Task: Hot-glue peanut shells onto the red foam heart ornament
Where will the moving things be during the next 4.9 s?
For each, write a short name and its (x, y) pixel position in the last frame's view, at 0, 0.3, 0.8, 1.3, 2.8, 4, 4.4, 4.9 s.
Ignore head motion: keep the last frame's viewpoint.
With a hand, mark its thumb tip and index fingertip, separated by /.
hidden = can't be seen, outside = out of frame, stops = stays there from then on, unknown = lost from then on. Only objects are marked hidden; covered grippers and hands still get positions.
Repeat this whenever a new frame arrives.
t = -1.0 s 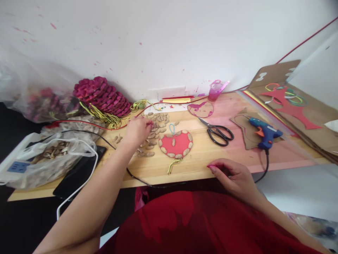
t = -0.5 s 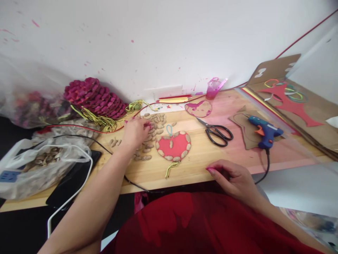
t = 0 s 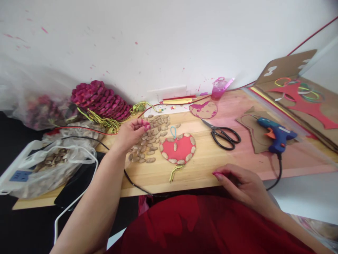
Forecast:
dark peanut shell: (147, 127) (144, 130) (138, 129) (160, 147) (173, 159) hidden hidden (159, 165)
left hand: (153, 127)/(149, 125) (149, 129)/(146, 123) (133, 133)/(134, 123) (159, 152)/(160, 141) (168, 162)/(173, 155) (161, 164)/(163, 162) (155, 151)/(158, 151) outside
right hand: (218, 173)/(216, 178) (217, 173)/(216, 178) (216, 173)/(215, 177) (188, 163)/(185, 163) (176, 161)/(178, 162) (179, 165)/(181, 166) (180, 164)/(177, 163) unknown

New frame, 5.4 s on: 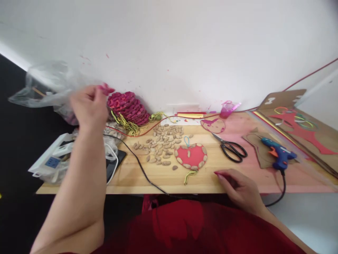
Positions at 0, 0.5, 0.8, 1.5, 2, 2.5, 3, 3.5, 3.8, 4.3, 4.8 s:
blue hot glue gun: (280, 154) (280, 154) (280, 154) (280, 154) (280, 154) (280, 154) (282, 153) (284, 153) (283, 152) (292, 165) (263, 147)
black-handled scissors: (228, 147) (228, 147) (228, 147) (228, 147) (228, 146) (229, 135) (234, 136) stops
left hand: (115, 94)/(115, 90) (171, 167)/(173, 163) (173, 166)/(174, 165) (176, 160)/(174, 158) (178, 160)/(178, 157) (178, 159)/(177, 156) (175, 161)/(176, 155) (174, 163)/(176, 157) (173, 162)/(175, 158) (176, 161)/(176, 159) (181, 164)/(184, 159)
right hand: (218, 175)/(215, 174) (222, 173)/(218, 174) (222, 174)/(219, 175) (229, 168)/(226, 168) (232, 151)/(232, 148) (233, 139)/(233, 136) (255, 144)/(255, 144) (276, 157)/(285, 170) (278, 160)/(284, 167) (300, 168)/(284, 167) (264, 162)/(263, 163)

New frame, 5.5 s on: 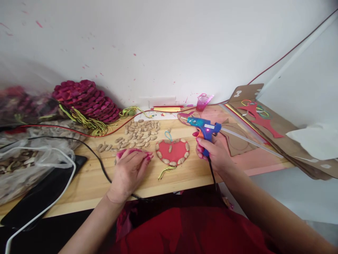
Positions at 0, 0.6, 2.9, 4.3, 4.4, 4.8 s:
blue hot glue gun: (207, 129) (196, 117) hidden (204, 112) stops
left hand: (147, 157)/(150, 157) (122, 144)/(114, 132) outside (137, 176)/(136, 178) (134, 174)/(134, 175) (140, 164)/(140, 166)
right hand: (195, 137)/(195, 136) (186, 126)/(191, 128) unknown

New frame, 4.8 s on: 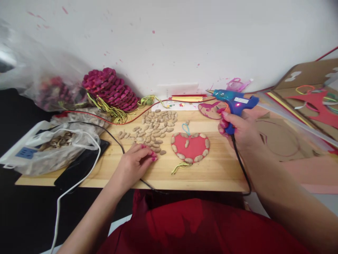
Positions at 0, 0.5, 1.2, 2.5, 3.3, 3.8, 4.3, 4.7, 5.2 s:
blue hot glue gun: (235, 103) (232, 104) (230, 105) (228, 106) (228, 107) (229, 108) (231, 107) (235, 105) (236, 106)
slim tan peanut shell: (186, 143) (186, 143) (186, 143) (187, 141) (185, 125) (184, 116) stops
left hand: (155, 155)/(155, 157) (149, 149)/(152, 149) (156, 148)/(157, 148) (183, 142)/(183, 144) (182, 114)/(180, 115) (179, 122)/(174, 129) (173, 115)/(168, 123) (155, 111)/(155, 114) (166, 123)/(166, 128)
right hand: (221, 113)/(224, 115) (219, 115)/(223, 117) (216, 117)/(221, 119) (213, 117)/(218, 120) (213, 117)/(219, 121) (213, 117)/(219, 121) (216, 116)/(222, 120) (221, 113)/(223, 117) (220, 115)/(223, 118)

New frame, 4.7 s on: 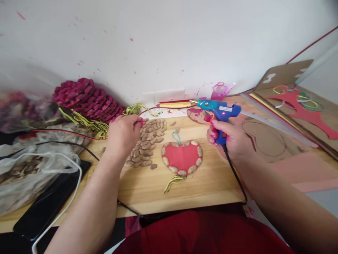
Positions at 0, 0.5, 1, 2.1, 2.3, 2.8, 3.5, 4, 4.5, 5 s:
left hand: (140, 122)/(142, 124) (154, 134)/(155, 138) (157, 138)/(164, 134) (155, 137)/(162, 136) (160, 139)/(161, 139) (157, 139)/(160, 139) (159, 136)/(161, 136) (159, 137)/(161, 137) (161, 136)/(162, 136) (165, 135)/(165, 134)
right hand: (209, 121)/(212, 124) (209, 122)/(212, 125) (207, 123)/(210, 127) (208, 124)/(208, 126) (207, 124)/(207, 127) (207, 124)/(207, 126) (207, 124)/(208, 126) (206, 123)/(206, 126) (206, 124)/(205, 126) (215, 114)/(206, 126)

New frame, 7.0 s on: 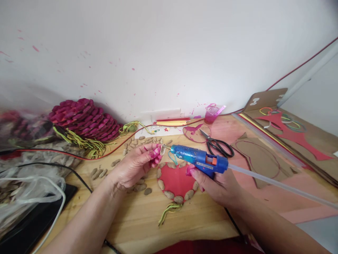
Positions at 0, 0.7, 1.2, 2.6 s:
left hand: (161, 150)/(160, 153) (161, 151)/(159, 154) (161, 151)/(159, 154) (158, 147)/(153, 153)

